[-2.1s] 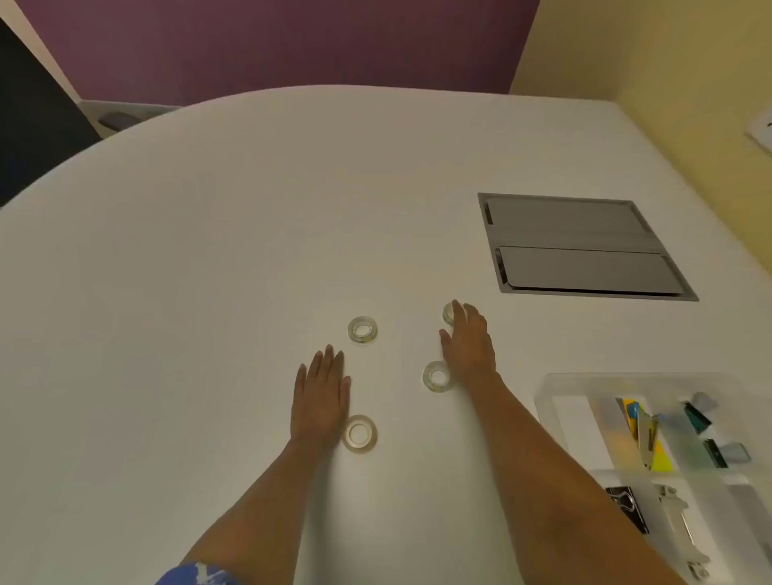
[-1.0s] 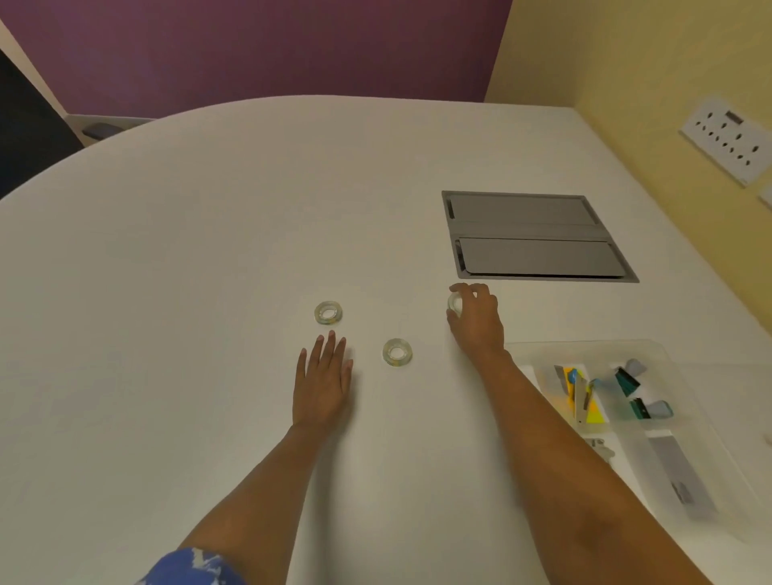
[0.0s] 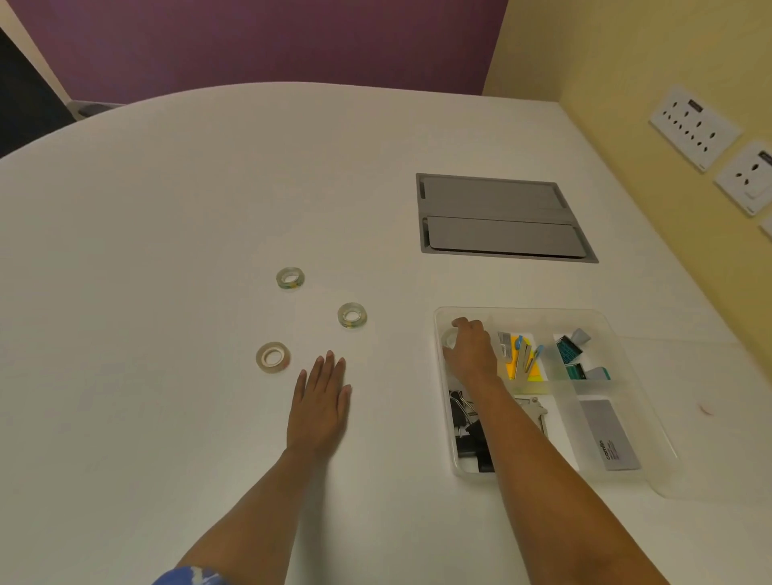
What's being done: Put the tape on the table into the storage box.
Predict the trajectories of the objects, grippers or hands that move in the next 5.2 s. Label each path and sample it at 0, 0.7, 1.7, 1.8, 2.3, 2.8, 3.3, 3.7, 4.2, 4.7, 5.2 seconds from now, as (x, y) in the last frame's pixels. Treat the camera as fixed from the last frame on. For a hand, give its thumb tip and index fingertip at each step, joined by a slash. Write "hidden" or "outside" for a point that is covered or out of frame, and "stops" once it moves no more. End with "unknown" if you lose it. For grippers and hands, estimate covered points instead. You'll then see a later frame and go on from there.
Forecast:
clear tape roll: (352, 315) (352, 315) (417, 300) (436, 308) (456, 363) (456, 367) stops
clear tape roll with greenish core: (289, 277) (289, 277) (289, 277) (289, 277) (289, 277) (289, 277) (289, 277) (289, 277) (285, 282) (338, 284) (472, 324)
left hand: (342, 386)/(337, 354) (341, 385)/(337, 353) (342, 385)/(337, 353) (341, 386)/(337, 354) (341, 386)/(338, 356) (341, 386)/(338, 356) (341, 385)/(337, 353) (347, 379)/(338, 346) (335, 367)/(325, 358) (341, 377)/(338, 347) (341, 379)/(338, 349)
right hand: (445, 346)/(455, 323) (407, 308)/(412, 289) (407, 309)/(411, 282) (430, 322)/(434, 295) (444, 375)/(456, 349) (456, 378)/(456, 359) (416, 293)/(417, 286) (301, 296)/(303, 267) (296, 280)/(284, 269) (339, 293)/(332, 267) (465, 337)/(467, 310)

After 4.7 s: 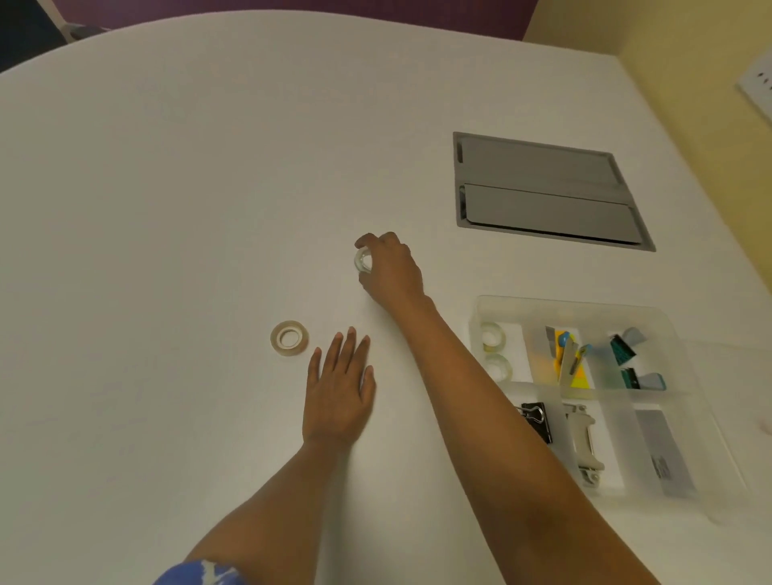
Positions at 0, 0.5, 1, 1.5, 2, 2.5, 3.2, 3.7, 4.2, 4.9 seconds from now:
clear tape roll with greenish core: (367, 259) (520, 318) (512, 336) (511, 335) (511, 336) (511, 336) (511, 336) (511, 336) (511, 336) hidden
tan tape roll: (289, 338) (289, 338) (289, 338) (289, 338) (289, 338) (288, 338) (349, 321) (498, 324) (519, 358) hidden
left hand: (365, 366)/(362, 331) (365, 368)/(362, 333) (364, 368)/(362, 334) (363, 371)/(362, 337) (332, 405)/(334, 364) (284, 406)/(283, 367) (286, 407)/(284, 367) (345, 414)/(340, 371) (399, 414)/(392, 373) (399, 414)/(392, 373)
right hand: (369, 271)/(361, 240) (511, 333)/(515, 301) (522, 337)/(509, 313) (522, 341)/(511, 311) (413, 316)/(416, 288) (274, 354)/(287, 311) (340, 331)/(350, 297) (489, 340)/(510, 304) (518, 362)/(520, 336) (500, 366)/(497, 346)

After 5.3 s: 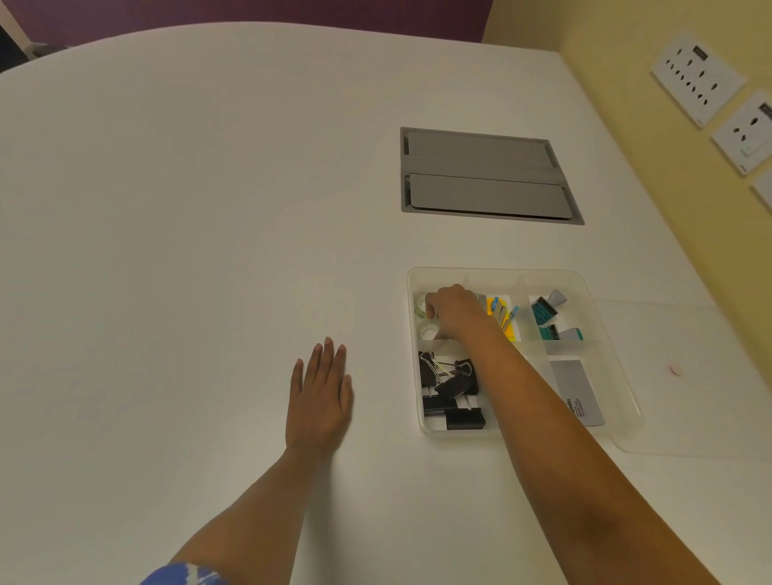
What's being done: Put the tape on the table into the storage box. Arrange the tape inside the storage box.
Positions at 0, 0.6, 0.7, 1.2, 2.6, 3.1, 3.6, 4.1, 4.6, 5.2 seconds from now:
left hand: (342, 376)/(335, 342) (342, 376)/(336, 342) (341, 376)/(335, 342) (342, 376)/(336, 342) (437, 305)/(424, 312) (439, 304)/(422, 312) (440, 309)/(430, 316) (433, 310)/(426, 315) (431, 310)/(425, 308) (430, 307)/(426, 295)
right hand: (440, 327)/(434, 312) (438, 308)/(445, 294) (443, 303)/(450, 293) (460, 306)/(456, 299) (440, 307)/(451, 301) (445, 302)/(447, 297) (452, 310)/(449, 305) (456, 316)/(452, 309) (462, 313)/(458, 307) (449, 300)/(438, 288)

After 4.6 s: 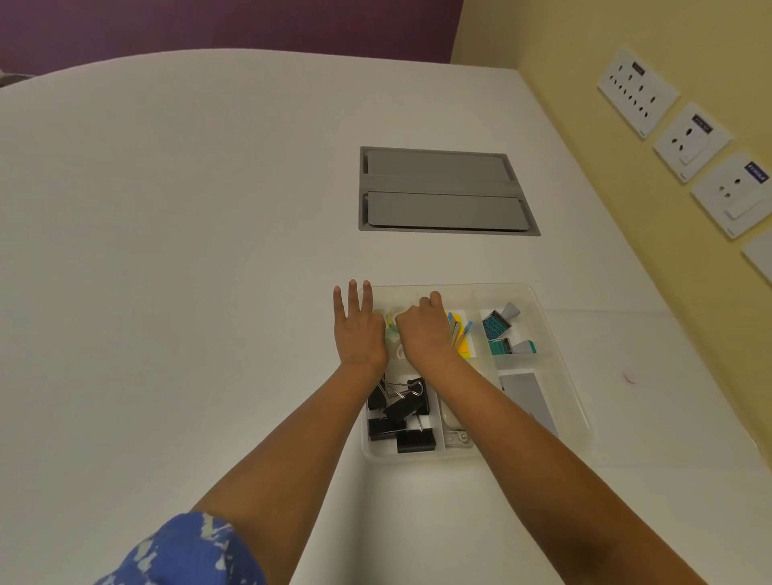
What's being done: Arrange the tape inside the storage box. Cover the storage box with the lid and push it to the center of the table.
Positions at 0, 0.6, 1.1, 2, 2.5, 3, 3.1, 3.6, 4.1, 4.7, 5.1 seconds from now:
left hand: (382, 330)/(377, 327) (381, 326)/(378, 314) (380, 325)/(370, 314) (377, 328)/(372, 310) (377, 333)/(373, 314) (486, 317)/(479, 299) (528, 314)/(519, 297) (631, 369)/(606, 344) (608, 376)/(572, 349) (600, 350)/(578, 332) (589, 316)/(574, 303)
right hand: (413, 330)/(410, 325) (401, 318)/(391, 306) (405, 312)/(391, 303) (422, 331)/(405, 325) (430, 326)/(426, 311) (544, 323)/(542, 307) (582, 328)/(581, 311) (696, 389)/(709, 372) (688, 379)/(705, 360) (639, 352)/(637, 324) (624, 311)/(609, 299)

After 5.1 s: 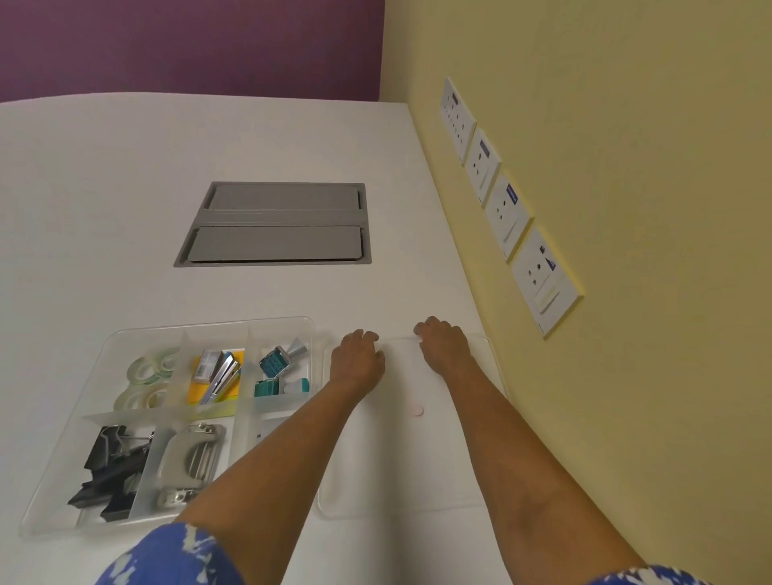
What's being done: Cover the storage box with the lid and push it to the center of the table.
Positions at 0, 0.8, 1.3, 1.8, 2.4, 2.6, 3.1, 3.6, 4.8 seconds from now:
clear plastic lid with red sticker: (415, 417) (414, 375) (400, 322) (328, 231) (178, 279) (172, 286) (194, 359) (205, 409) (219, 410)
left hand: (378, 347)/(373, 333) (346, 281)/(341, 275) (344, 236)/(334, 226) (288, 212)/(286, 203) (86, 318)/(101, 294) outside/(12, 246) (69, 319)/(98, 333) (89, 377)/(91, 379) (113, 328)/(122, 352)
right hand: (429, 338)/(420, 326) (446, 288)/(421, 273) (452, 234)/(416, 210) (453, 205)/(461, 192) (346, 315)/(337, 311) (333, 323)/(341, 315) (316, 407)/(320, 359) (301, 416)/(332, 397) (312, 315)/(321, 319)

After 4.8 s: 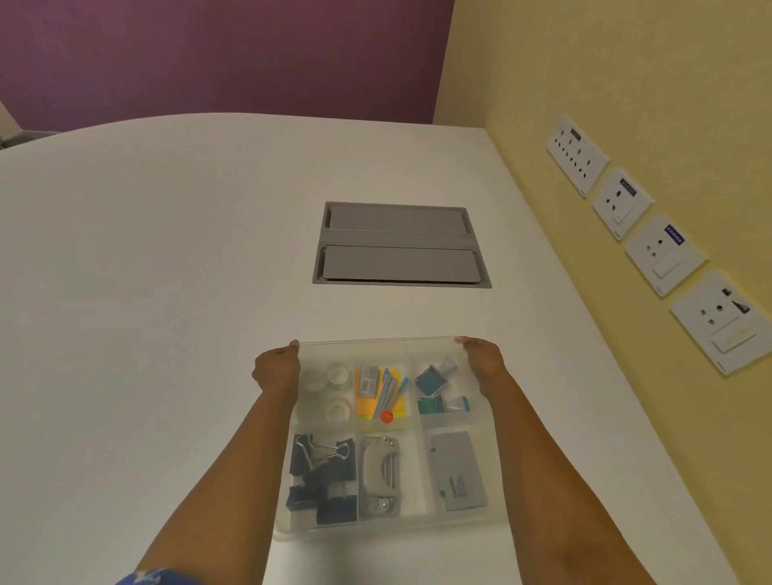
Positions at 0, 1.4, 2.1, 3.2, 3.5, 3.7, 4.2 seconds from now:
left hand: (292, 342)/(297, 364) (280, 387)/(286, 393) (274, 436)/(281, 443) (356, 384)/(324, 344) (361, 389)/(325, 345) stops
right hand: (463, 338)/(462, 342) (472, 376)/(472, 382) (489, 422)/(485, 446) (426, 385)/(448, 340) (422, 387)/(440, 337) stops

